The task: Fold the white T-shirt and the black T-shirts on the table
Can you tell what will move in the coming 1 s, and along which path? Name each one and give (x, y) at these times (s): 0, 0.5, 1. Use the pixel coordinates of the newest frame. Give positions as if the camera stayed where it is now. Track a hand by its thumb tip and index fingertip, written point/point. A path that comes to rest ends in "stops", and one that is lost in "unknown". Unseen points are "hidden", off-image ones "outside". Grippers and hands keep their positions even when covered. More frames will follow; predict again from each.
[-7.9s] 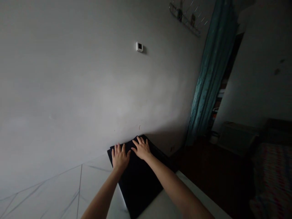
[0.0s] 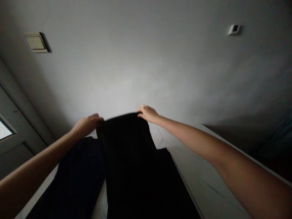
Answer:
black T-shirt: (130, 161) (59, 140) (86, 161)
black T-shirt: (176, 189) (176, 189) (148, 186)
right hand: (140, 117)/(137, 116) (75, 151)/(70, 146) (145, 156)/(142, 155)

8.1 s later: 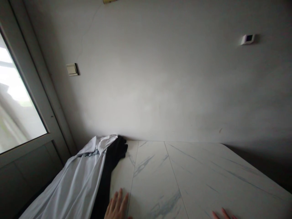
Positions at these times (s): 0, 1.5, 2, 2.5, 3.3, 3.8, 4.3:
white printed T-shirt: (78, 182) hidden (184, 166) (258, 171) (160, 171) (148, 164) (163, 154)

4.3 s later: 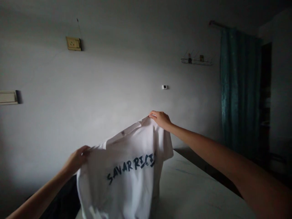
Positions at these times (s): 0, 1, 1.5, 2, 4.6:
white printed T-shirt: (125, 173) (131, 160) (132, 172) (132, 176) (136, 210)
right hand: (150, 115)/(148, 116) (159, 100)/(163, 102) unknown

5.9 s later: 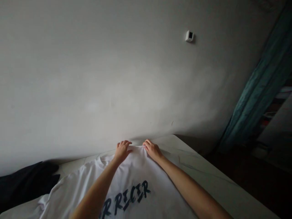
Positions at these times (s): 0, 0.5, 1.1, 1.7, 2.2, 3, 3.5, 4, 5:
white printed T-shirt: (123, 192) (126, 191) (130, 190) (119, 200) (115, 205) (112, 212) (113, 211) (116, 202) outside
left hand: (130, 149)/(131, 146) (126, 149)/(126, 149) (129, 150)/(131, 145) (118, 157)/(120, 152) (72, 178)/(73, 176) (58, 182)/(61, 179) (83, 181)/(82, 170) (95, 158)/(94, 160) (88, 193)/(91, 180)
right hand: (145, 147)/(143, 147) (158, 152)/(161, 154) (151, 149)/(149, 146) (141, 154)/(140, 148) (98, 160)/(94, 158) (99, 159)/(96, 157) (88, 172)/(90, 161) (137, 148)/(137, 146) (139, 172)/(142, 162)

